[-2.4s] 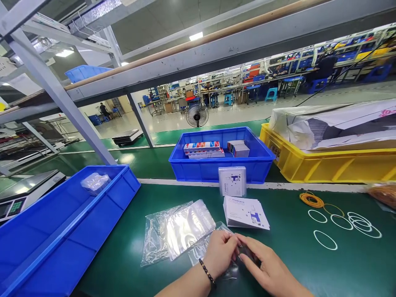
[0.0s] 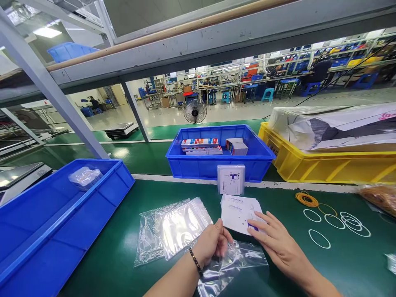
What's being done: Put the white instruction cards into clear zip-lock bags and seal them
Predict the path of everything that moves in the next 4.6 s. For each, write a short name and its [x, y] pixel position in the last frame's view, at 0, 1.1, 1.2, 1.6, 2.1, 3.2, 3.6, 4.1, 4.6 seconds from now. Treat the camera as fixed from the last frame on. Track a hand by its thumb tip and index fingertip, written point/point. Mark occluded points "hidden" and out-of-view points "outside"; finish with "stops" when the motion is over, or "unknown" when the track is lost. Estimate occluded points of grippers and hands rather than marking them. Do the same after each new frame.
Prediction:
clear zip-lock bag: [240, 257] [250, 291] [250, 291] [249, 292] [255, 295] [257, 286] [252, 284] [252, 282] [257, 285]
white instruction card: [240, 216] [228, 237] [229, 237] [227, 234] [262, 241] [255, 266] [252, 291] [252, 289] [258, 290]
clear zip-lock bag: [210, 276] [210, 276] [210, 276] [210, 276] [210, 276] [210, 276] [210, 276] [210, 276] [216, 269]
left hand: [222, 216]/[232, 242] [242, 272]/[246, 274] [242, 271]/[246, 273] [247, 274]/[248, 276] [239, 250]/[257, 287] [243, 253]/[247, 260] [249, 258]/[243, 242] [242, 250]/[238, 252] [236, 242]/[236, 249]
right hand: [260, 239]/[244, 231] [247, 235]/[240, 224] [246, 244]/[237, 228] [243, 250]/[235, 246] [292, 245]/[293, 259] [258, 239]/[256, 243] [252, 260]/[256, 273] [246, 248]/[254, 259] [248, 252]/[258, 266]

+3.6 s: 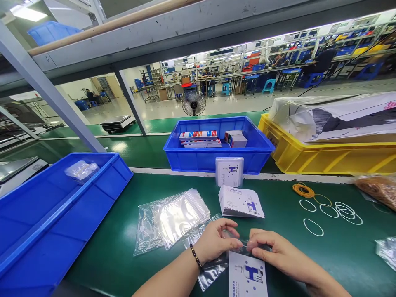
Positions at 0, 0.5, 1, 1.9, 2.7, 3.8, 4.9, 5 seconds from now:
white instruction card: [247, 276] [247, 275] [253, 276] [243, 270] stops
clear zip-lock bag: [209, 265] [209, 265] [213, 260] [209, 240] [223, 250] [220, 253] [242, 254] [242, 254]
left hand: [245, 246]/[240, 231] [239, 239]/[235, 241] [233, 232]/[233, 238] [217, 217]/[207, 220] [230, 228]/[232, 239] [230, 232]/[228, 246] [230, 244]/[227, 245] [229, 241]/[223, 243]
right hand: [248, 248]/[251, 260] [243, 237]/[250, 247] [244, 241]/[254, 254] [242, 233]/[238, 233] [237, 242]/[223, 226] [236, 235]/[238, 248] [248, 243]/[260, 259] [250, 237]/[252, 244]

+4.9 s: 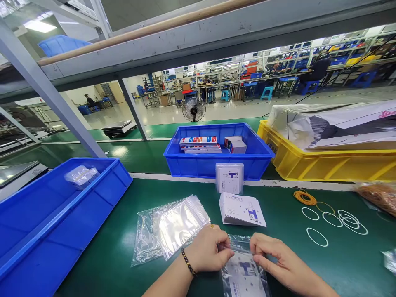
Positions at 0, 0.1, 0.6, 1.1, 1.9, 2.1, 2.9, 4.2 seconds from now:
clear zip-lock bag: [244, 266] [243, 265] [242, 265] [244, 272] [246, 286] [247, 285] [243, 274] [243, 272]
white instruction card: [243, 208] [243, 208] [242, 208] [243, 230] [253, 238] [250, 262] [242, 282] [245, 279]
left hand: [231, 255]/[228, 256] [230, 251]/[224, 254] [236, 237]/[232, 252] [226, 229]/[236, 248] [248, 268]/[250, 275] [248, 262]/[247, 264] [238, 239]/[229, 242] [237, 248]/[238, 251]
right hand: [249, 254]/[263, 272] [251, 248]/[254, 255] [265, 227]/[254, 217] [269, 230]/[255, 214] [265, 223]/[264, 219] [253, 238]/[252, 243] [246, 253]/[239, 243] [238, 245]/[243, 259]

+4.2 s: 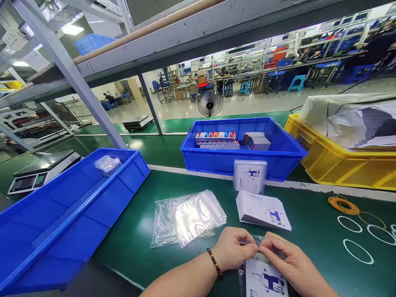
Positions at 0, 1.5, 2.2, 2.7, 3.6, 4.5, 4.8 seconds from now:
clear zip-lock bag: [199, 215] [202, 212] [201, 214] [196, 212] [240, 255] [241, 261] [258, 264]
left hand: [257, 248]/[258, 251] [197, 219]/[196, 222] [196, 214]/[197, 219] [192, 202]/[194, 208] [255, 240]/[253, 253] [242, 229]/[244, 238] [246, 250]/[241, 252]
right hand: [258, 245]/[263, 259] [249, 256]/[242, 247] [250, 256]/[245, 252] [254, 256]/[247, 253] [257, 251]/[250, 254] [258, 248]/[253, 257] [264, 257]/[280, 276]

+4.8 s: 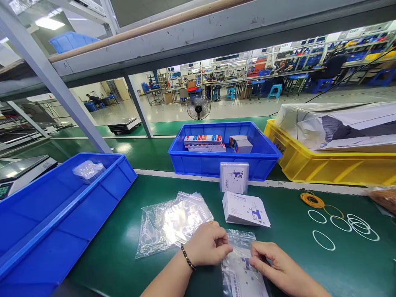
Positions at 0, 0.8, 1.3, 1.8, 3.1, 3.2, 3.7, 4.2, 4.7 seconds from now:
clear zip-lock bag: [241, 262] [242, 267] [247, 276] [247, 281] [241, 273] [241, 273] [237, 268] [236, 264] [236, 264]
white instruction card: [246, 208] [234, 226] [249, 229] [252, 240] [241, 282] [240, 281] [238, 276] [235, 273] [235, 273]
left hand: [230, 250]/[226, 252] [220, 216]/[230, 234] [244, 261]/[246, 260] [239, 252]/[241, 257] [240, 250]/[240, 254] [240, 250]/[240, 254] [221, 222]/[225, 227] [201, 219]/[201, 204] [203, 214]/[201, 212]
right hand: [245, 255]/[260, 272] [260, 240]/[245, 230] [267, 223]/[262, 209] [264, 227]/[259, 220] [240, 246]/[248, 259] [240, 245]/[247, 261] [236, 259]/[227, 243] [232, 274]/[221, 244] [233, 263]/[224, 245]

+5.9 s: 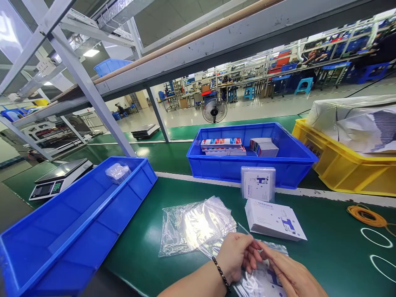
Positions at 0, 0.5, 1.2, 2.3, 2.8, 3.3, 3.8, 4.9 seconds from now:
clear zip-lock bag: [244, 264] [255, 270] [257, 273] [261, 276] [262, 277] [275, 278] [273, 278] [280, 295]
white instruction card: [276, 218] [276, 218] [276, 218] [276, 218] [276, 218] [276, 218] [273, 216] [280, 245]
left hand: [254, 232]/[258, 249] [266, 254]/[263, 267] [262, 258]/[269, 265] [264, 269]/[258, 277] [253, 241]/[254, 244] [252, 249]/[254, 257] [250, 228]/[256, 253] [271, 276]/[274, 282]
right hand: [272, 265]/[253, 243] [264, 264]/[268, 276] [268, 263]/[259, 264] [272, 255]/[278, 277] [275, 260]/[267, 266] [291, 248]/[283, 239] [305, 245]/[290, 233] [305, 236]/[301, 231]

